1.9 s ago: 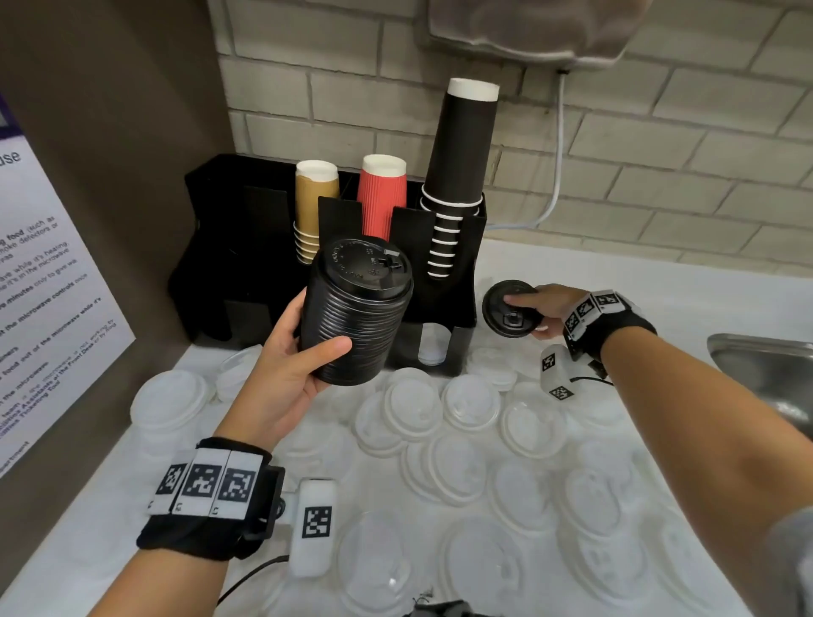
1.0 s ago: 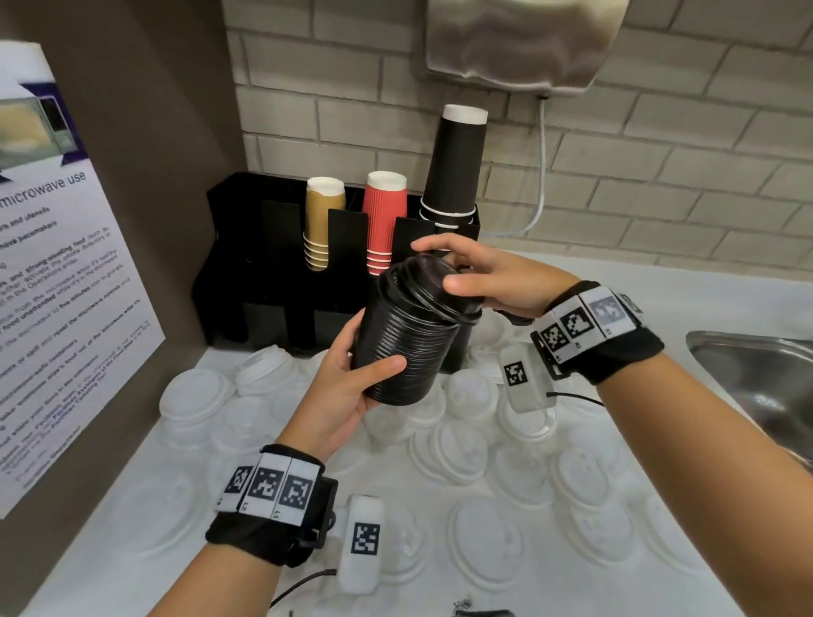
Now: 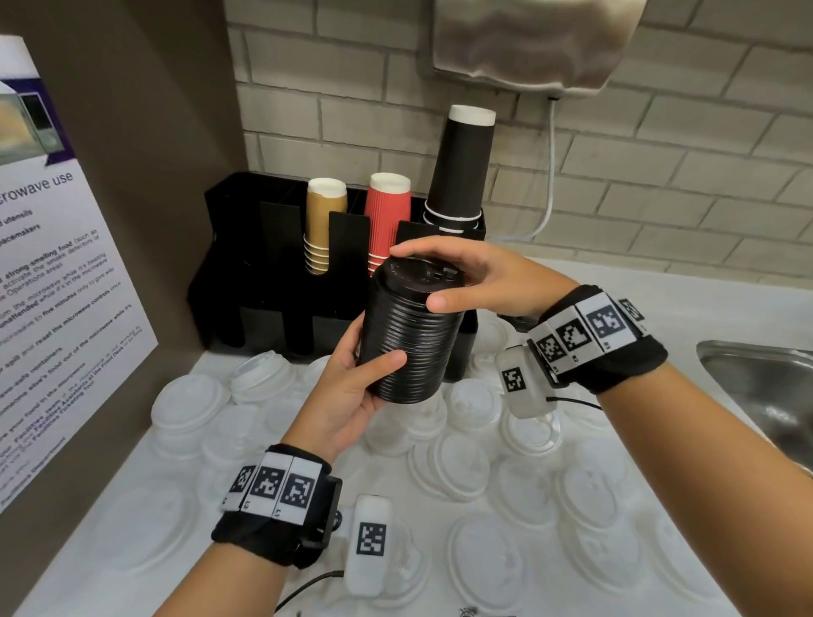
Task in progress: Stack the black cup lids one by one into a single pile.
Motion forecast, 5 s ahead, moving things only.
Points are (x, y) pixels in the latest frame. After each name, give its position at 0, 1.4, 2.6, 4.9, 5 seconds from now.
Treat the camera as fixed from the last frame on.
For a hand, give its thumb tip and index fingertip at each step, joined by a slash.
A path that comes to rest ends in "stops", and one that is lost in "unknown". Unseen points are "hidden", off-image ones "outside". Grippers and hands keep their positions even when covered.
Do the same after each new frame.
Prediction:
stack of black cup lids: (412, 329) (386, 266) (381, 360) (183, 189) (190, 195)
black cup lid: hidden (517, 328) (419, 301) hidden hidden
left hand: (402, 359)/(392, 308) (376, 293)/(366, 257) (377, 391)/(363, 335) (163, 220)/(173, 190) (173, 226)/(183, 196)
right hand: (418, 297)/(394, 251) (522, 326)/(502, 315) (423, 306)/(425, 268) (240, 475)/(194, 416) (311, 435)/(255, 383)

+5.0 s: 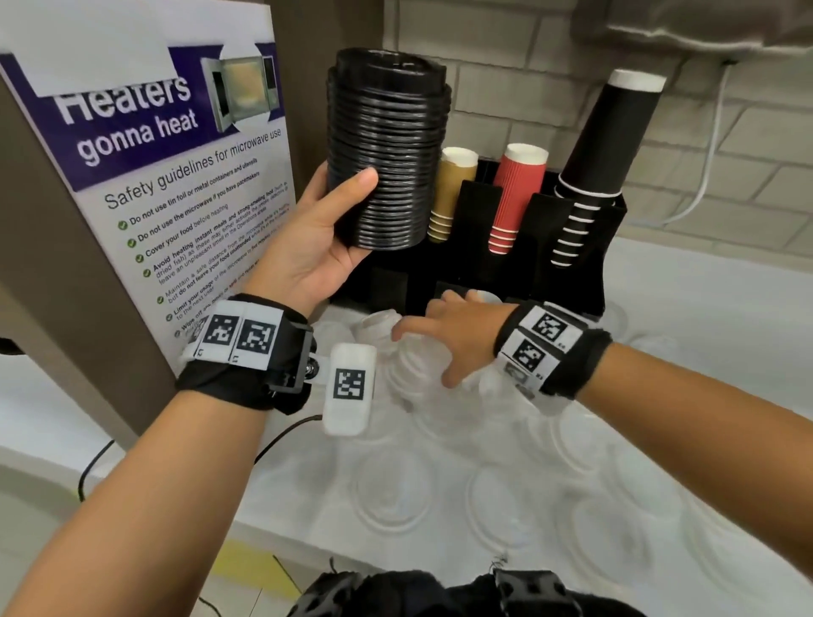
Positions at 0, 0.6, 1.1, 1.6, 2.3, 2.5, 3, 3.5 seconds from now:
stack of black cup lids: (386, 150) (396, 174) (431, 224) (431, 287) (331, 359) (307, 410) (305, 430) (303, 433)
white cup lid: (393, 487) (412, 478) hidden hidden hidden hidden hidden hidden
left hand: (373, 177)/(374, 152) (387, 204)/(389, 171) (421, 258)/(419, 218) (437, 325)/(394, 257) (353, 321)/(327, 275) (318, 394)/(317, 315) (314, 393)/(331, 363) (328, 372)/(318, 362)
right hand: (442, 387)/(392, 333) (430, 505)/(368, 456) (455, 324)/(465, 246) (455, 337)/(457, 293) (365, 390)/(353, 340) (341, 436)/(331, 384) (329, 462)/(328, 392) (344, 481)/(325, 468)

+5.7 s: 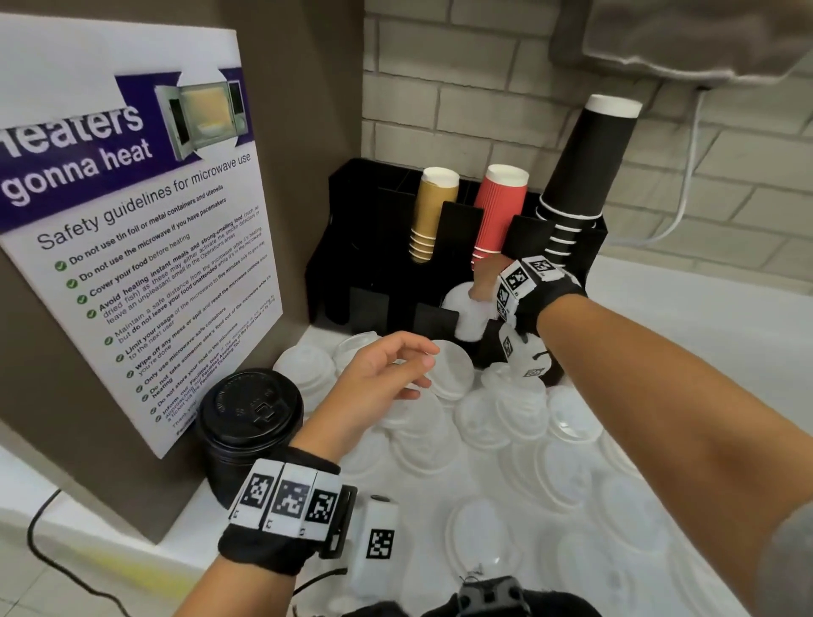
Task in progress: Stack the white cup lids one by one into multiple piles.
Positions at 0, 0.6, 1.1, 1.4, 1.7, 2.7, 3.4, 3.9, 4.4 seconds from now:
stack of white cup lids: (466, 309) (456, 348) (456, 374) (442, 353) (387, 322) (409, 366) (412, 366) (332, 320) (334, 319)
white cup lid: hidden hidden hidden hidden (429, 451) (444, 366) hidden hidden hidden
left hand: (429, 357)/(441, 353) (481, 394)/(443, 304) (475, 421)/(447, 324) (468, 393)/(431, 308) (410, 326)/(384, 271) (428, 355)/(411, 297) (436, 356)/(422, 306) (343, 301)/(327, 261) (354, 304)/(332, 261)
right hand: (477, 284)/(483, 275) (471, 334)/(446, 331) (461, 392)/(450, 328) (462, 353)/(460, 317) (458, 483)/(439, 435) (436, 396)/(454, 332) (439, 379)/(440, 312) (383, 474)/(362, 449) (367, 515)/(377, 477)

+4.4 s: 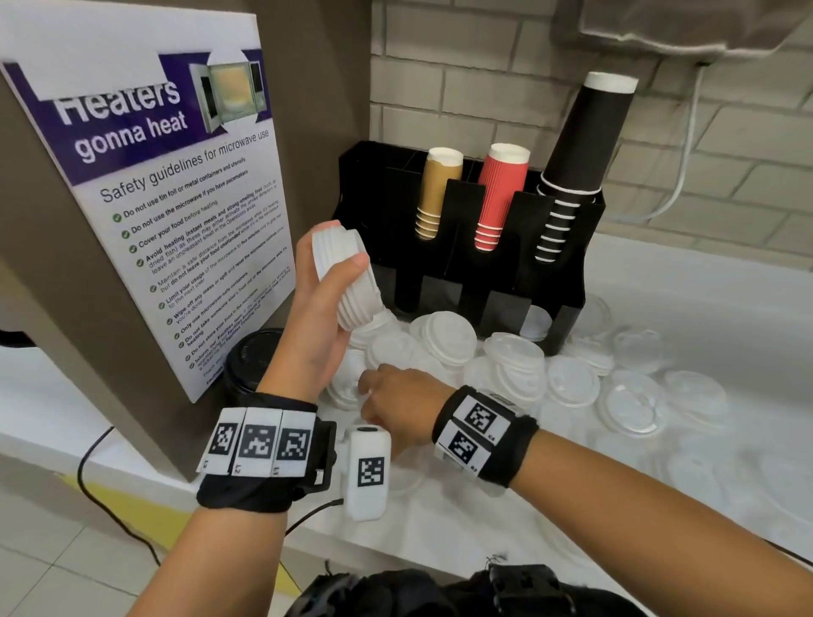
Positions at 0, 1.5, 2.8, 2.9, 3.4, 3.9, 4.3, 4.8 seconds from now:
stack of white cup lids: (347, 276) (418, 320) (386, 296) (384, 298) (414, 316) (411, 315) (388, 299) (374, 300)
white cup lid: (404, 466) (438, 320) hidden hidden hidden hidden hidden hidden
white cup lid: hidden hidden (441, 412) (452, 378) (441, 318) hidden hidden hidden
white cup lid: (450, 337) (450, 337) (450, 337) (450, 337) (447, 337) (445, 336) (444, 336) (453, 288)
left hand: (364, 260)/(344, 225) (431, 307)/(425, 265) (403, 286)/(390, 246) (400, 285)/(388, 247) (423, 302)/(415, 262) (432, 312)/(413, 261) (403, 295)/(387, 250) (389, 297)/(369, 249)
right hand: (377, 461)/(385, 430) (429, 335)/(441, 283) (442, 438)/(432, 377) (450, 395)/(441, 337) (434, 334)/(439, 275) (425, 327)/(429, 268) (437, 353)/(437, 305) (446, 291)/(453, 257)

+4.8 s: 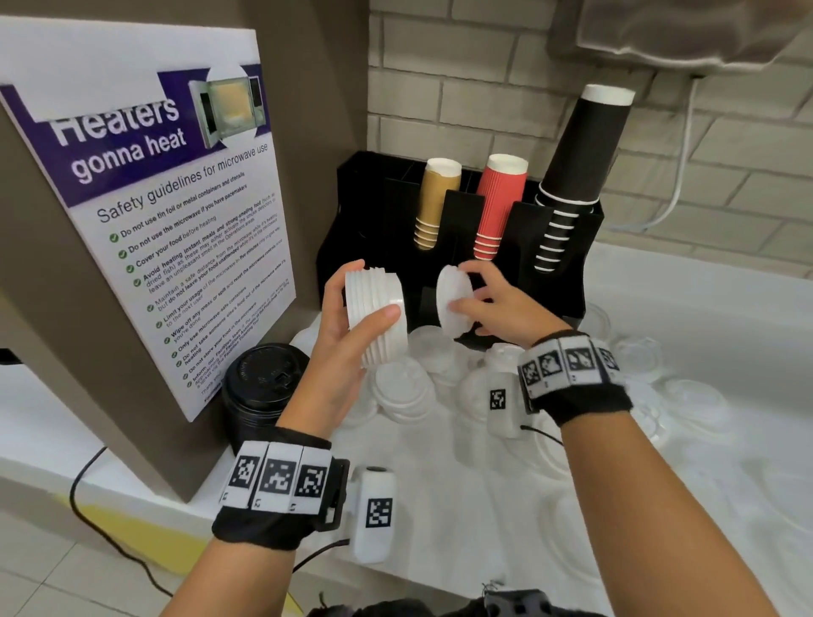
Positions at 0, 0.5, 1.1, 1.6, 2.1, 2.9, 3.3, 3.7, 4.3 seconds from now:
stack of white cup lids: (376, 315) (414, 323) (416, 322) (321, 269) (320, 274) (306, 274) (304, 269) (313, 273) (314, 282)
white cup lid: (453, 300) (444, 328) hidden hidden hidden hidden hidden hidden hidden
white cup lid: (403, 384) (403, 384) (403, 384) (351, 389) (336, 395) hidden hidden (334, 385) (337, 384)
left hand: (391, 313)/(370, 263) (437, 326)/(405, 267) (444, 337)/(410, 266) (346, 272)/(309, 223) (344, 278)/(304, 226) (332, 279)/(294, 225) (331, 273)/(290, 220) (336, 277)/(298, 226) (343, 286)/(303, 235)
right hand: (447, 303)/(453, 269) (451, 334)/(445, 288) (438, 323)/(435, 273) (361, 402)/(350, 362) (343, 435)/(328, 367) (335, 419)/(321, 375) (301, 387)/(300, 348) (306, 368)/(304, 335) (339, 421)/(317, 363)

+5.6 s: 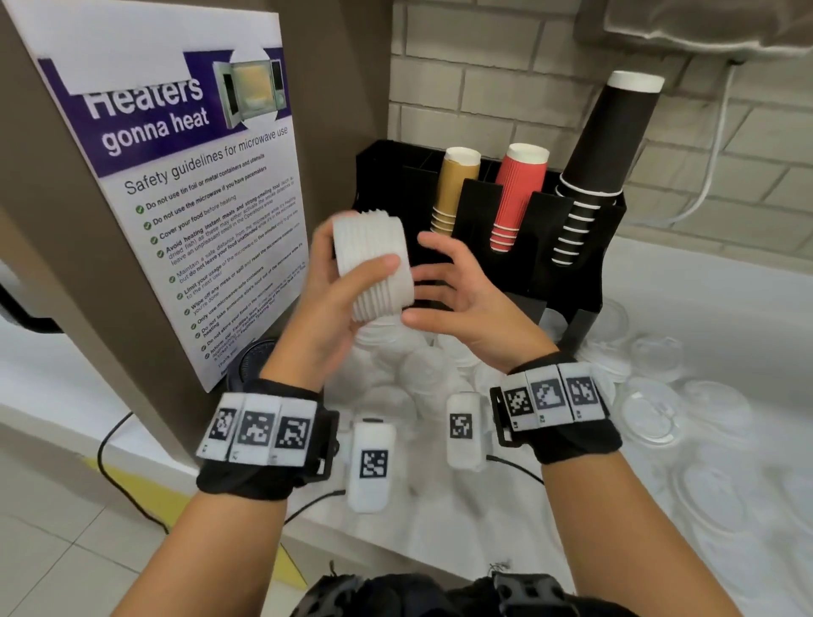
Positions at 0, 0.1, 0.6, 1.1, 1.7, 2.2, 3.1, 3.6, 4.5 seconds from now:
stack of white cup lids: (373, 265) (333, 236) (272, 216) (300, 245) (304, 262) (320, 260) (413, 289) (370, 258) (338, 248)
white cup lid: hidden hidden hidden hidden (389, 340) (440, 278) (446, 290) hidden hidden
left hand: (396, 263)/(366, 219) (356, 229)/(325, 191) (296, 205)/(264, 161) (323, 236)/(296, 195) (319, 252)/(299, 213) (337, 251)/(316, 212) (430, 291)/(404, 236) (388, 261)/(356, 214) (353, 251)/(318, 202)
right hand: (402, 318)/(411, 248) (383, 342)/(368, 319) (309, 399)/(288, 399) (381, 333)/(360, 338) (390, 363)/(390, 307) (441, 291)/(429, 247) (440, 310)/(441, 240) (421, 269)/(415, 257) (384, 348)/(375, 307)

